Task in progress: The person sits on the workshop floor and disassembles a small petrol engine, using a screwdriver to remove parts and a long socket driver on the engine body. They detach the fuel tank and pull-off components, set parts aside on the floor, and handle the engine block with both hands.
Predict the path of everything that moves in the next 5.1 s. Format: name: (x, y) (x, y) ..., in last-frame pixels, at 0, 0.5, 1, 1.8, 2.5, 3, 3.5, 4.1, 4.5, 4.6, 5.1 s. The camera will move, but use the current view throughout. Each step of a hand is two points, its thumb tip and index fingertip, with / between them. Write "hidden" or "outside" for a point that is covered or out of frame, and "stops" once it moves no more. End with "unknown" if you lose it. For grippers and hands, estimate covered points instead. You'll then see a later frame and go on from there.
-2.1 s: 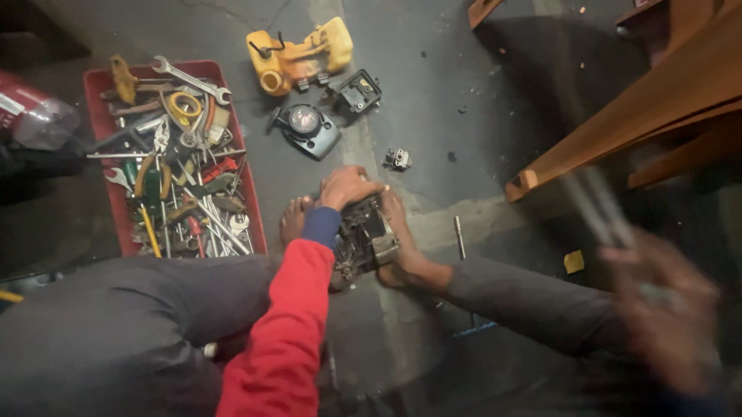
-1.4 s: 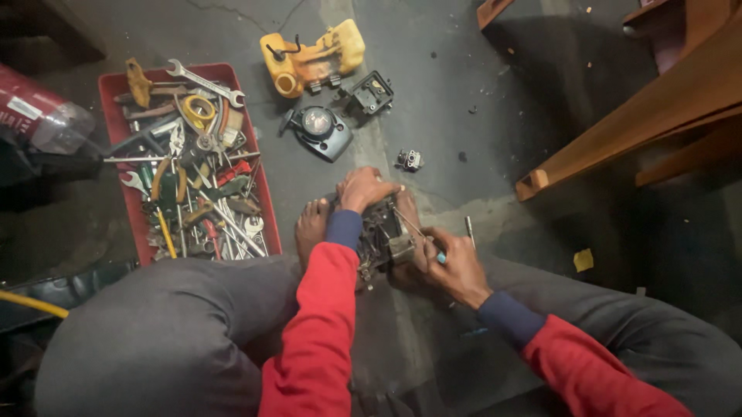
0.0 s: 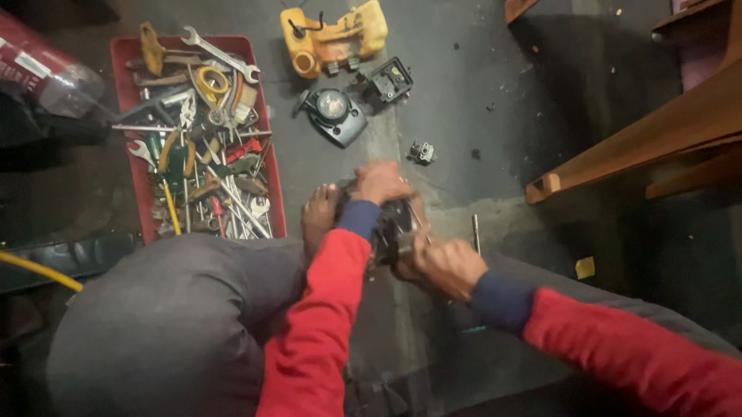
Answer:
teal T-handle screwdriver: (420, 229) (434, 239) stops
small metal engine block: (388, 229) (390, 229) (376, 218) stops
left hand: (416, 194)/(394, 175) (416, 189)/(396, 173) (413, 167)/(412, 148) (417, 227)/(422, 229) (423, 231)/(437, 231) (425, 233)/(433, 229) (434, 251)/(435, 231) (426, 229)/(431, 228) stops
right hand: (429, 248)/(426, 226) (424, 260)/(461, 217) (438, 274)/(436, 238) (440, 255)/(440, 229) (444, 256)/(463, 225) (464, 250)/(476, 229) (438, 277)/(433, 247) (439, 281)/(431, 253) (459, 256)/(473, 247) (450, 259)/(470, 253) (457, 267)/(452, 252)

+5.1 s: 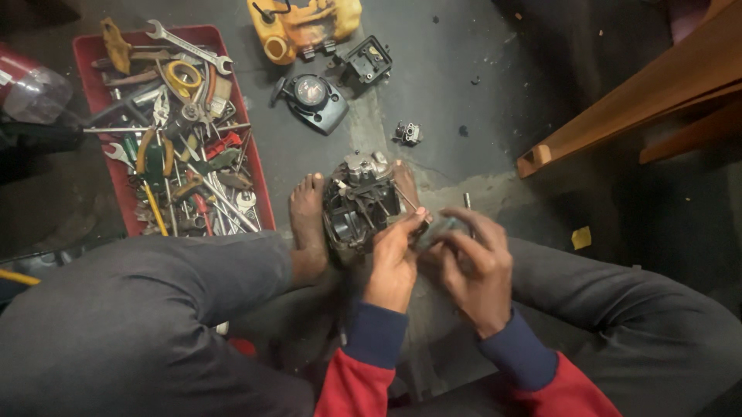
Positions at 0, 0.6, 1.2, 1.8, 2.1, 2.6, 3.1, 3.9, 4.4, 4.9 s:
teal T-handle screwdriver: (422, 217) (418, 216) (425, 215) (424, 215) (417, 222) (431, 232) (440, 242) (444, 241) (446, 242) (449, 228)
left hand: (418, 215)/(420, 213) (417, 215)/(421, 211) (410, 217)/(418, 208) (417, 216)/(422, 211) (420, 216)/(422, 212) (421, 228)/(427, 224) (435, 231)/(432, 220) (435, 228)/(431, 223) (436, 235)/(443, 227) (447, 235)/(453, 233)
right hand: (446, 246)/(439, 232) (435, 255)/(424, 228) (438, 241)/(458, 215) (458, 236)/(455, 218) (440, 212)/(437, 199) (396, 191)/(406, 187) (403, 194)/(413, 194) (404, 191)/(408, 197) (406, 194)/(413, 197) (440, 136)/(445, 144)

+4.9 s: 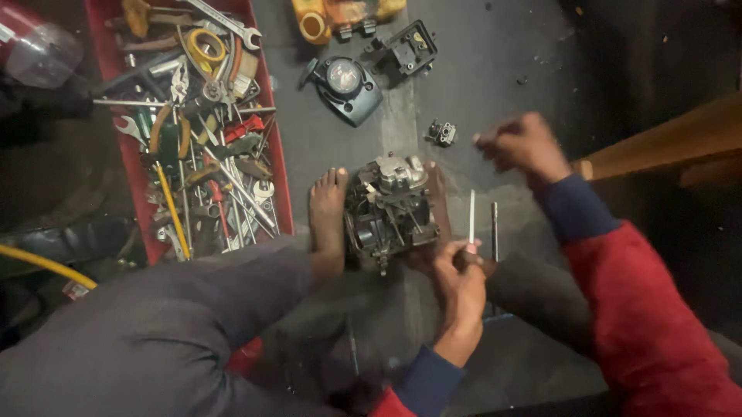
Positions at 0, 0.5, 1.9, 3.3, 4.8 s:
teal T-handle screwdriver: (472, 237) (467, 246) (470, 246) (457, 207) (457, 207)
left hand: (472, 248)/(478, 246) (469, 256)/(473, 254) (474, 242)/(465, 238) (364, 191)/(362, 186) (377, 207)/(361, 196)
right hand: (479, 142)/(482, 151) (453, 137)/(459, 134) (456, 226)/(449, 226) (414, 189)/(431, 174) (411, 185)/(417, 184)

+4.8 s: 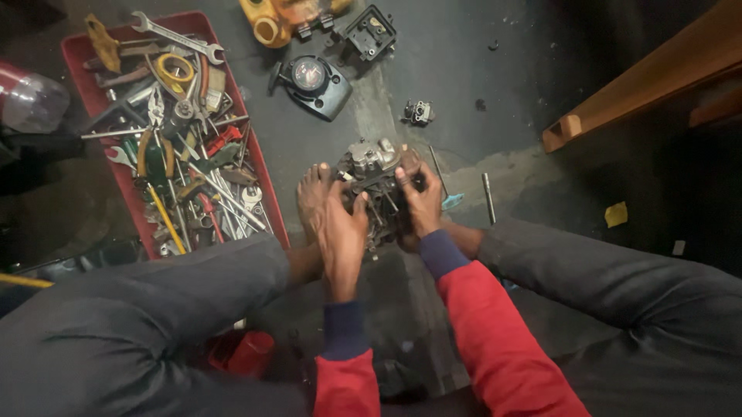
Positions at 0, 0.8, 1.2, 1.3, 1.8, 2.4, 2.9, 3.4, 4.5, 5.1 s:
small metal engine block: (374, 185) (375, 187) (373, 189) (376, 190) (374, 194) (376, 194) (375, 193) (364, 189) (360, 179) (360, 177)
black plastic engine shroud: (379, 198) (381, 203) (379, 203) (383, 204) (382, 207) (383, 208) (383, 206) (366, 204) (361, 193) (362, 192)
left hand: (363, 195)/(347, 187) (361, 196)/(347, 195) (362, 199)/(346, 194) (366, 197)/(349, 193) (365, 201)/(348, 195) (370, 203)/(348, 193) (370, 204)/(353, 198) (356, 207)/(326, 171) (355, 183)/(330, 176) (357, 177)/(324, 148)
right hand: (397, 169)/(404, 168) (397, 175)/(406, 186) (398, 177)/(405, 184) (401, 175)/(409, 186) (409, 174)/(401, 168) (419, 171)/(409, 175) (414, 170)/(404, 175) (402, 162)/(395, 167) (395, 154)/(389, 148) (394, 153)/(390, 153)

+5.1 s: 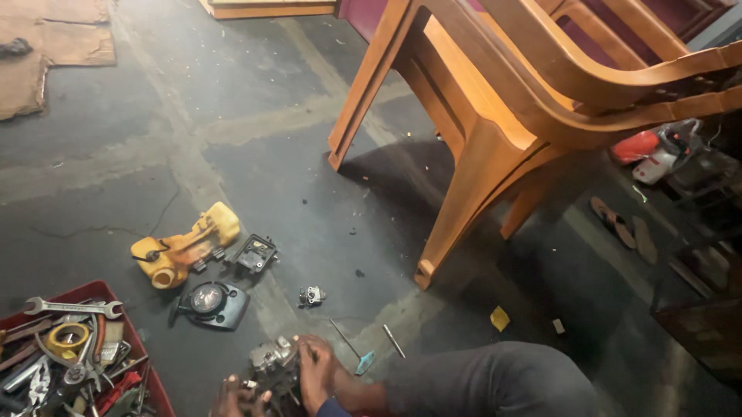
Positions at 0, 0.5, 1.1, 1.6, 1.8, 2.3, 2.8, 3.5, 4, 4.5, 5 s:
small metal engine block: (275, 373) (275, 374) (272, 373) (274, 378) (282, 383) (286, 387) stops
black plastic engine shroud: (281, 388) (283, 389) (278, 387) (279, 393) (290, 394) (294, 396) (294, 397) (301, 396) (302, 397) (320, 361) (321, 312)
left hand: (272, 374)/(232, 357) (273, 372)/(237, 366) (276, 372)/(246, 359) (268, 391)/(240, 375) (273, 392)/(238, 377) (281, 394)/(251, 386) (281, 396)/(254, 391) (290, 399)/(269, 402) (292, 399)/(268, 406) (303, 379)/(284, 386) (243, 369)/(243, 366)
right hand: (299, 338)/(297, 339) (297, 336)/(299, 334) (299, 337)/(297, 332) (302, 337)/(299, 339) (307, 332)/(304, 344) (314, 331)/(309, 346) (318, 333)/(314, 352) (323, 334)/(318, 350) (324, 335)/(322, 354) (334, 297)/(340, 315) (341, 284)/(340, 280)

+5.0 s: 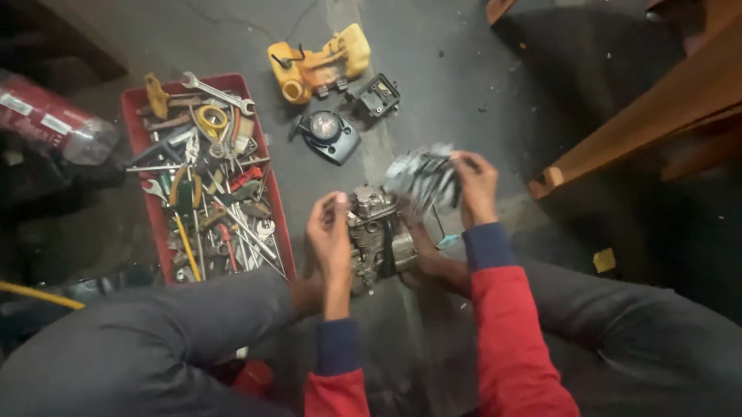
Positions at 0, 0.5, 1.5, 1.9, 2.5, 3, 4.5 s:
black plastic engine shroud: (424, 178) (469, 177) (459, 173) stops
left hand: (344, 201)/(344, 199) (357, 215)/(344, 211) (398, 208)/(357, 184) (405, 206)/(362, 183) (406, 188)/(382, 170) (384, 164)/(357, 150) (391, 171)/(371, 158)
right hand: (454, 159)/(453, 155) (497, 172)/(497, 176) (434, 236)/(444, 231) (437, 229)/(444, 223) (435, 213)/(440, 207) (390, 275)/(400, 262) (388, 257)/(395, 264)

